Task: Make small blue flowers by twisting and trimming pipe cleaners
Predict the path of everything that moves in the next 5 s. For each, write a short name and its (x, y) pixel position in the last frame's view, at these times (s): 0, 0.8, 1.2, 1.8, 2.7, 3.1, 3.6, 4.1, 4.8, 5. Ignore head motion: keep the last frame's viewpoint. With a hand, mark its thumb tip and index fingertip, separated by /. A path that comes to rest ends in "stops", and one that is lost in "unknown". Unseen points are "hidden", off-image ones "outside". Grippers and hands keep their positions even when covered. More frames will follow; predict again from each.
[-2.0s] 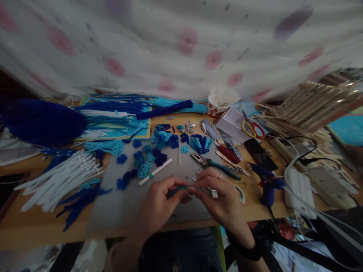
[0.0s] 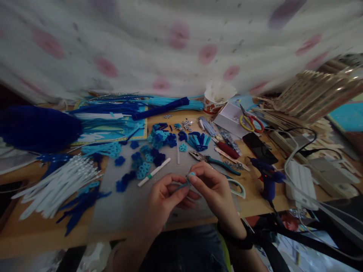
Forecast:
light blue pipe cleaner: (189, 179) (188, 176) (189, 180) (188, 176) (185, 181) (186, 181) (176, 186) (171, 174) (174, 169) (183, 169)
left hand: (193, 184)/(187, 183) (187, 181)/(188, 181) (188, 188)/(187, 185) (188, 178)/(183, 174) unknown
right hand: (188, 175)/(191, 181) (188, 169)/(191, 180) (190, 173)/(192, 181) (192, 170)/(192, 180) (189, 171)/(192, 184) (190, 171)/(192, 184) (185, 175)/(186, 184) (184, 172)/(184, 183) (182, 165)/(182, 175) (189, 162)/(187, 171)

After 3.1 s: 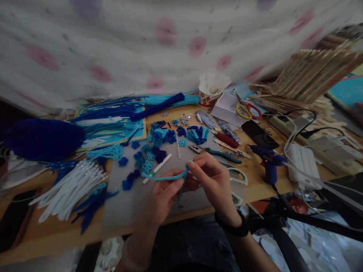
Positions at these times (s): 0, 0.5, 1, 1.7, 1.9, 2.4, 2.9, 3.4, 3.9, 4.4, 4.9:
light blue pipe cleaner: (185, 172) (177, 177) (171, 167) (173, 163) (182, 161) (190, 174) (194, 175) (195, 172) (189, 171) (181, 174) (189, 158)
left hand: (186, 178)/(188, 175) (188, 173)/(183, 179) (180, 166)/(174, 179) (182, 161)/(178, 167) (180, 161)/(178, 166) (188, 170)/(185, 178) (189, 174)/(186, 182) (190, 174)/(189, 174) (168, 176)/(164, 178) (185, 178)/(185, 182) (180, 168)/(183, 165)
right hand: (189, 162)/(192, 174) (185, 167)/(186, 174) (183, 164)/(185, 174) (181, 158)/(181, 167) (187, 154)/(186, 163) (191, 176)/(186, 169) (204, 175)/(193, 168) (199, 173)/(192, 169) (182, 176)/(187, 183) (183, 191)/(183, 189) (189, 164)/(189, 166)

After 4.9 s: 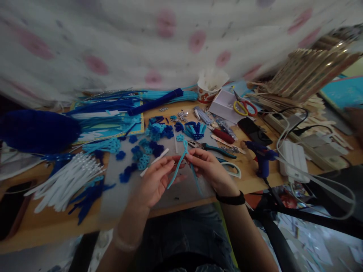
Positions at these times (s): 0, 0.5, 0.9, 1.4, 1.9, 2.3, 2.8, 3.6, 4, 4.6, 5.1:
light blue pipe cleaner: (185, 150) (187, 157) (187, 160) (182, 165) (178, 153) (182, 156) (186, 159) (193, 164) (192, 161) (191, 160) (189, 156)
left hand: (177, 160)/(180, 157) (186, 175)/(188, 174) (188, 163)/(189, 161) (186, 164)/(184, 167) (181, 155)/(184, 155) (189, 155)/(187, 161) (195, 157)/(194, 163) (194, 164)/(197, 174) (193, 161)/(197, 168) (192, 162)/(196, 169) (194, 160)/(197, 167)
right hand: (185, 155)/(186, 159) (186, 162)/(187, 163) (182, 172)/(187, 167) (186, 178)/(188, 176) (181, 162)/(183, 165) (189, 170)/(188, 172) (209, 176)/(196, 183) (199, 160)/(195, 167) (200, 156)/(195, 160) (198, 152)/(192, 161) (193, 152)/(192, 157)

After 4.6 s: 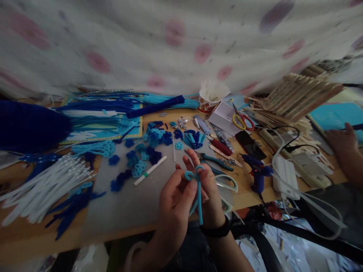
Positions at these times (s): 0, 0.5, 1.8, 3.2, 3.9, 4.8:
light blue pipe cleaner: (193, 175) (192, 171) (189, 179) (185, 186) (183, 180) (187, 180)
left hand: (195, 178)/(198, 185) (198, 176)/(200, 184) (190, 182)/(186, 195) (186, 192)/(186, 205) (186, 183)/(189, 192) (188, 184)/(187, 198)
right hand: (202, 168)/(194, 175) (197, 167)/(195, 171) (194, 189)/(189, 180) (190, 183)/(192, 195) (191, 184)/(186, 180) (193, 184)/(198, 184)

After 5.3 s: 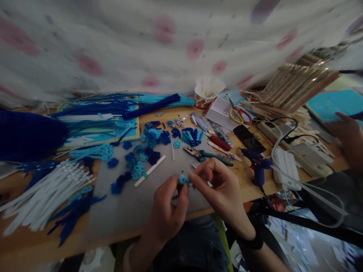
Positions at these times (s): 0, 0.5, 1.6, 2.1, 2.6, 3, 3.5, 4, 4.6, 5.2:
light blue pipe cleaner: (184, 180) (184, 177) (187, 181) (182, 172) (183, 168) (187, 173) (181, 170) (180, 173) stops
left hand: (186, 184)/(186, 197) (187, 181)/(186, 196) (185, 187)/(182, 200) (184, 175)/(186, 183) (181, 170)/(183, 182) (185, 173)/(182, 191) (182, 174)/(186, 181) (184, 176)/(186, 185) (179, 175)/(182, 184) (181, 177)/(182, 187)
right hand: (191, 173)/(210, 181) (189, 169)/(211, 182) (186, 177)/(190, 187) (185, 168)/(190, 181) (191, 163)/(190, 170) (188, 167)/(192, 177) (186, 170)/(187, 170) (184, 179)/(182, 178) (180, 167)/(183, 178) (182, 169)/(188, 180)

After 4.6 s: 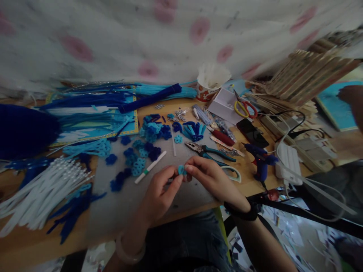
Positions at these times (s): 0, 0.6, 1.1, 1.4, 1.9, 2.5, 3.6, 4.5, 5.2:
light blue pipe cleaner: (182, 171) (182, 171) (190, 173) (193, 178) (205, 189) (192, 177) (186, 174) (190, 180) (190, 178)
left hand: (182, 175)/(186, 184) (185, 176)/(185, 187) (187, 176)/(190, 184) (191, 179)/(192, 191) (209, 193)/(206, 198) (191, 179)/(199, 191) (189, 184)/(189, 187) (191, 194)/(186, 197) (181, 180)/(180, 185)
right hand: (183, 166)/(187, 177) (186, 168)/(192, 179) (199, 165)/(196, 181) (200, 182)/(195, 178) (214, 193)/(209, 187) (198, 175)/(201, 181) (179, 176)/(185, 177) (184, 182)/(187, 185) (182, 180)/(187, 183)

